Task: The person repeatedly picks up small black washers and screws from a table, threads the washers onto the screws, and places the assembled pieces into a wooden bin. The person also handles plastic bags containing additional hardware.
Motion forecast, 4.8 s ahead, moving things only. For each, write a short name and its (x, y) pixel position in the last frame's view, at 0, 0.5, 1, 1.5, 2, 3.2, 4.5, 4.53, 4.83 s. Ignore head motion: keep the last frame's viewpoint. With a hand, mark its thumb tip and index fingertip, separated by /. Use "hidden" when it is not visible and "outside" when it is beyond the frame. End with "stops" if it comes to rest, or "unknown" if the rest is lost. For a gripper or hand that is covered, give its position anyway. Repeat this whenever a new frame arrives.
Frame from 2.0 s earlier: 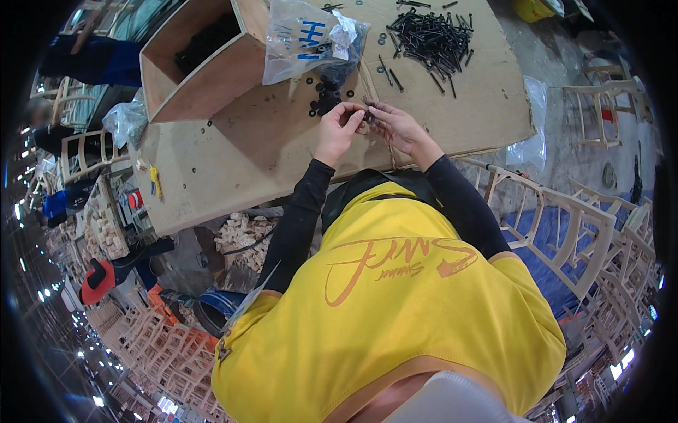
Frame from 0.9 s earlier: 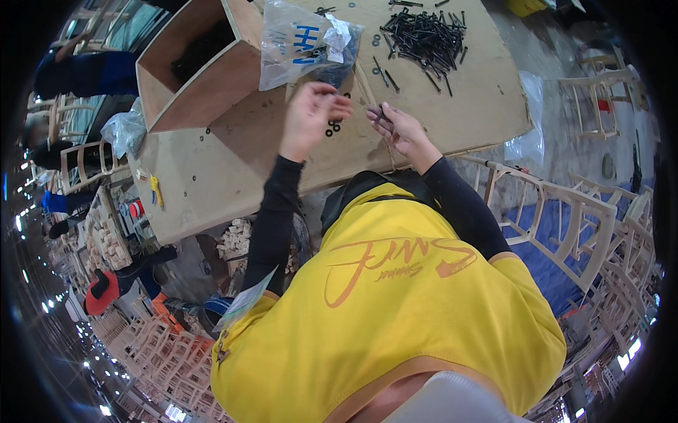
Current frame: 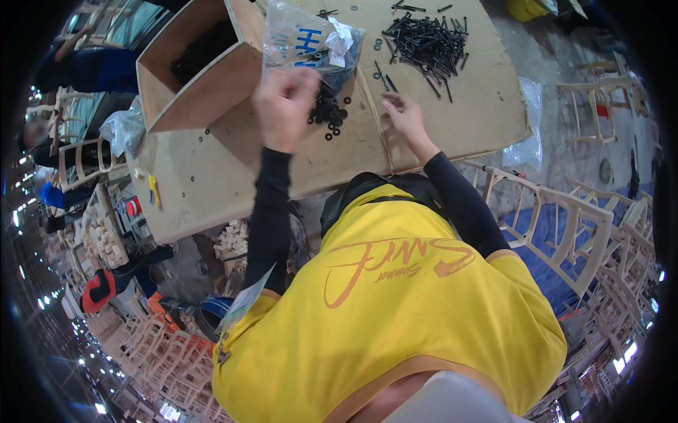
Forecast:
black screw: (391, 85) (389, 94) (377, 111) (257, 46) hidden hidden hidden hidden hidden
black screw: (432, 87) (432, 87) (432, 87) (418, 95) (404, 104) (365, 116) (250, 43) (246, 42) hidden
small black washer: hidden hidden hidden hidden hidden (356, 110) (254, 49) (250, 45) hidden
left hand: (311, 77)/(304, 72) (332, 93)/(338, 86) (361, 101)/(360, 96) (247, 42)/(244, 40) (340, 119)/(339, 109) (351, 111)/(352, 109) (235, 33)/(233, 32) (226, 29)/(225, 28) (178, 29)/(174, 36)
right hand: (384, 102)/(384, 100) (394, 99)/(397, 93) (377, 115)/(377, 109) (417, 92)/(420, 83) (405, 107)/(408, 103) (369, 120)/(370, 113) (434, 76)/(445, 64) stops

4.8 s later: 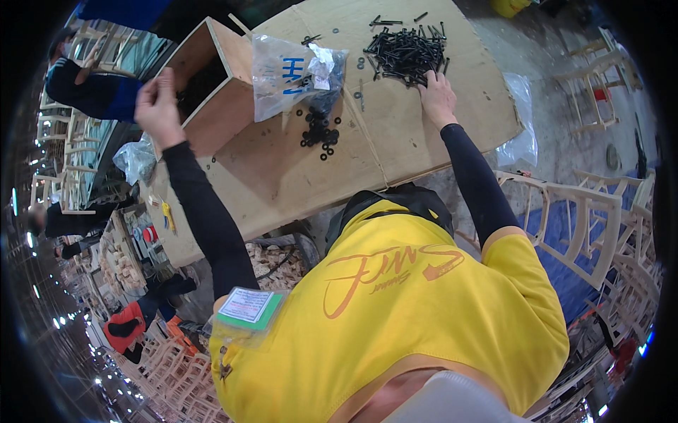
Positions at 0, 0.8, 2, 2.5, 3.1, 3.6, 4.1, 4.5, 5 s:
handful of black screws: hidden (397, 111) (378, 131) (378, 126) (376, 122) (372, 135) (374, 138) (385, 134) (375, 150)
small black washer: hidden (352, 126) (367, 130) hidden hidden hidden hidden hidden hidden
small black washer: hidden hidden hidden hidden (352, 122) (366, 127) (369, 132) (353, 143) hidden
left hand: (176, 68)/(174, 74) (349, 126)/(351, 121) (360, 129)/(357, 125) (247, 68)/(243, 68) (347, 119)/(347, 114) (362, 129)/(359, 122) (362, 134)/(362, 129) (349, 146)/(350, 134) (360, 146)/(363, 136)
right hand: (424, 88)/(431, 76) (398, 117)/(400, 113) (374, 137)/(369, 131) (377, 130)/(371, 129) (376, 118)/(369, 120) (371, 123)/(370, 130) (372, 125)/(370, 132) (381, 130)/(379, 135) (378, 136)/(372, 142)

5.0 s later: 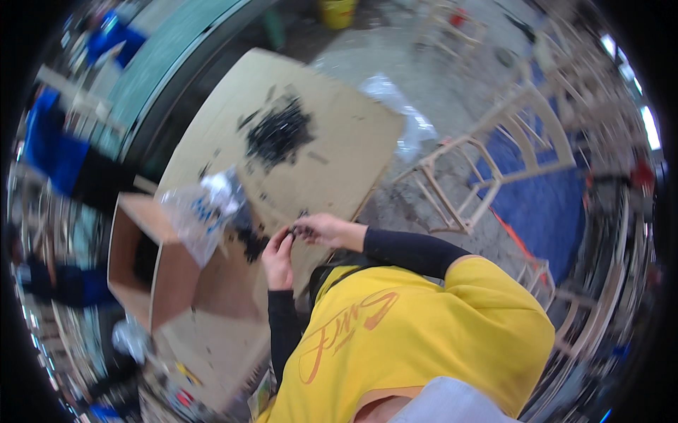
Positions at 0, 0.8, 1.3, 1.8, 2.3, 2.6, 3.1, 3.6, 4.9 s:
handful of black screws: (303, 231) (330, 233) (321, 237) (315, 233) (309, 222) (309, 215) (308, 227) (294, 228) (295, 236)
black screw: hidden hidden hidden (302, 227) (273, 234) (259, 237) hidden hidden hidden
left hand: (290, 236)/(287, 226) (320, 224)/(321, 218) (311, 231)/(310, 224) (307, 229)/(305, 222) (279, 228)/(277, 223) (267, 233)/(265, 230) (154, 229)/(151, 231) (242, 243)/(239, 231) (276, 236)/(272, 234)
right hand: (298, 219)/(297, 226) (324, 217)/(326, 226) (312, 221)/(316, 231) (307, 219)/(313, 230) (304, 223)/(298, 227) (305, 223)/(300, 221) (308, 228)/(303, 229) (293, 229)/(291, 228) (292, 228)/(290, 236)

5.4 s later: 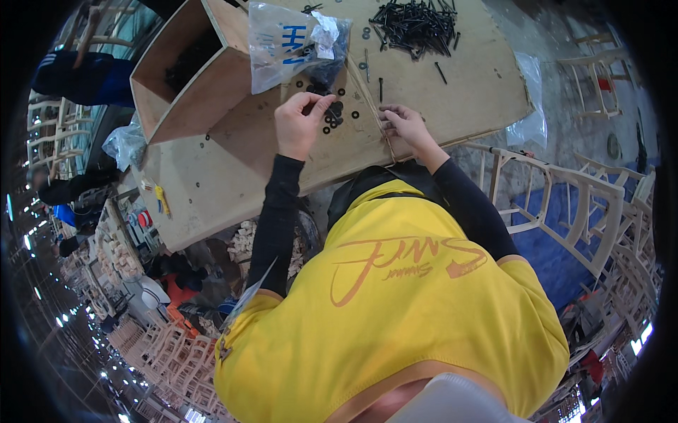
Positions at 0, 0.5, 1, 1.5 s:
handful of black screws: (386, 117) (390, 91) hidden hidden
left hand: (329, 100)/(320, 100) (257, 75)/(251, 68) (329, 99)/(327, 96) (324, 92)/(328, 86)
right hand: (387, 111)/(378, 108) (391, 100)/(387, 92) (395, 103)/(397, 98) (398, 91)/(401, 88)

